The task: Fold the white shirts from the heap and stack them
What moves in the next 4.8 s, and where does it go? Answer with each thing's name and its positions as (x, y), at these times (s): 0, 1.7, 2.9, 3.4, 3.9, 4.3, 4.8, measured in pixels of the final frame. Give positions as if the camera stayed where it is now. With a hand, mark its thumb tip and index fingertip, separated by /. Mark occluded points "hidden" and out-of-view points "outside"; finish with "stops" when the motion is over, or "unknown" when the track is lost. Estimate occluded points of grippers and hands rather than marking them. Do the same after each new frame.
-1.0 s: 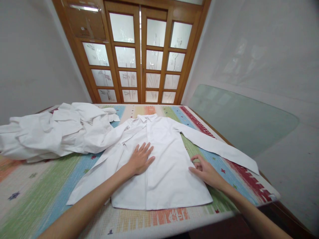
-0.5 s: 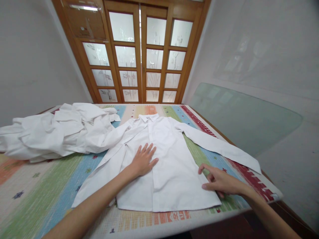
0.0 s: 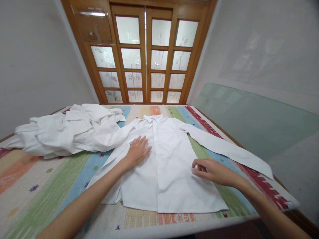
left hand: (149, 148)/(148, 141) (84, 105)/(81, 109) unknown
right hand: (194, 173)/(195, 172) (144, 134)/(144, 129) (149, 121)/(149, 120) (149, 119)/(149, 120) (149, 119)/(150, 116) (146, 126)/(143, 121) (132, 144)/(128, 145)

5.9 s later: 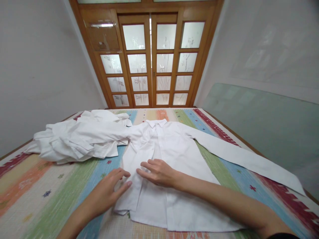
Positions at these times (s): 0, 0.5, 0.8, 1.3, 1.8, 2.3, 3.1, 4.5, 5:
left hand: (130, 183)/(132, 178) (131, 200)/(131, 179) (145, 202)/(140, 177) (122, 186)/(119, 177) (130, 200)/(137, 187) (104, 197)/(110, 188) unknown
right hand: (144, 175)/(138, 174) (160, 163)/(154, 163) (170, 166)/(165, 167) (172, 185)/(171, 188) (177, 185)/(177, 189) (174, 189)/(175, 193) (171, 196)/(173, 201) unknown

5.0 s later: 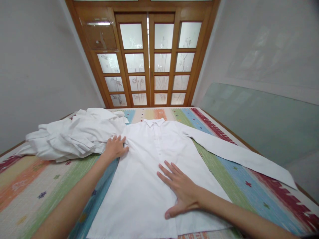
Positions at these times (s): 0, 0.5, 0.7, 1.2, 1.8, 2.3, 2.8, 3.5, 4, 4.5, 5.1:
left hand: (127, 146)/(125, 138) (126, 144)/(124, 146) (126, 142)/(125, 144) (120, 141)/(116, 139) (71, 144)/(68, 140) (26, 139)/(21, 133) (93, 133)/(94, 130) (155, 138)/(153, 135) (154, 138)/(154, 138) (155, 138)/(153, 132) (155, 138)/(154, 133)

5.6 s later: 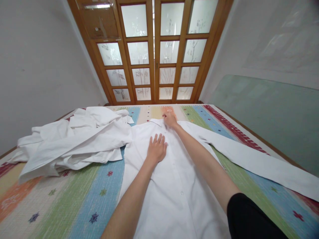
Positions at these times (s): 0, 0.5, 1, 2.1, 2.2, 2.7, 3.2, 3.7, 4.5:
left hand: (166, 144)/(165, 137) (166, 142)/(165, 137) (159, 124)/(161, 119) (163, 125)/(163, 124) stops
right hand: (164, 118)/(161, 118) (166, 126)/(164, 124) (168, 123)/(167, 124) (165, 124)/(164, 124) (165, 124)/(164, 124) (165, 125)/(163, 125) (165, 124)/(163, 125) (166, 124)/(165, 126) (164, 127)/(164, 127)

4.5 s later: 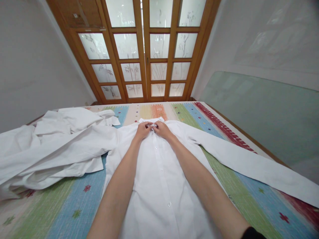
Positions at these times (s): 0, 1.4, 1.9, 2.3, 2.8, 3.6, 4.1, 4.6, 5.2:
left hand: (152, 127)/(154, 125) (154, 126)/(153, 125) (152, 127)/(151, 125) (153, 127)/(151, 125) (154, 128)/(152, 125) (153, 126)/(151, 124) (149, 128)/(150, 127) (151, 136)/(149, 133) (153, 137)/(152, 136)
right hand: (153, 127)/(153, 127) (153, 125)/(153, 125) (151, 127)/(153, 126) (152, 127)/(153, 127) (155, 126)/(155, 128) (154, 124)/(155, 123) (154, 127)/(152, 125) (152, 131)/(156, 134) (154, 129)/(155, 130)

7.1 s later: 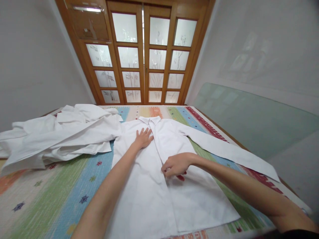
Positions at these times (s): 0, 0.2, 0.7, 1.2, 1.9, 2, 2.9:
left hand: (153, 136)/(151, 130) (153, 131)/(151, 125) (153, 133)/(153, 128) (151, 131)/(151, 126) (151, 132)/(150, 119) (151, 132)/(150, 119) (151, 129)/(151, 130)
right hand: (168, 179)/(172, 181) (167, 189)/(176, 184) (192, 220)/(191, 218) (176, 222)/(170, 222) (151, 127)/(153, 129) (151, 126)/(153, 128) (155, 128)/(155, 131)

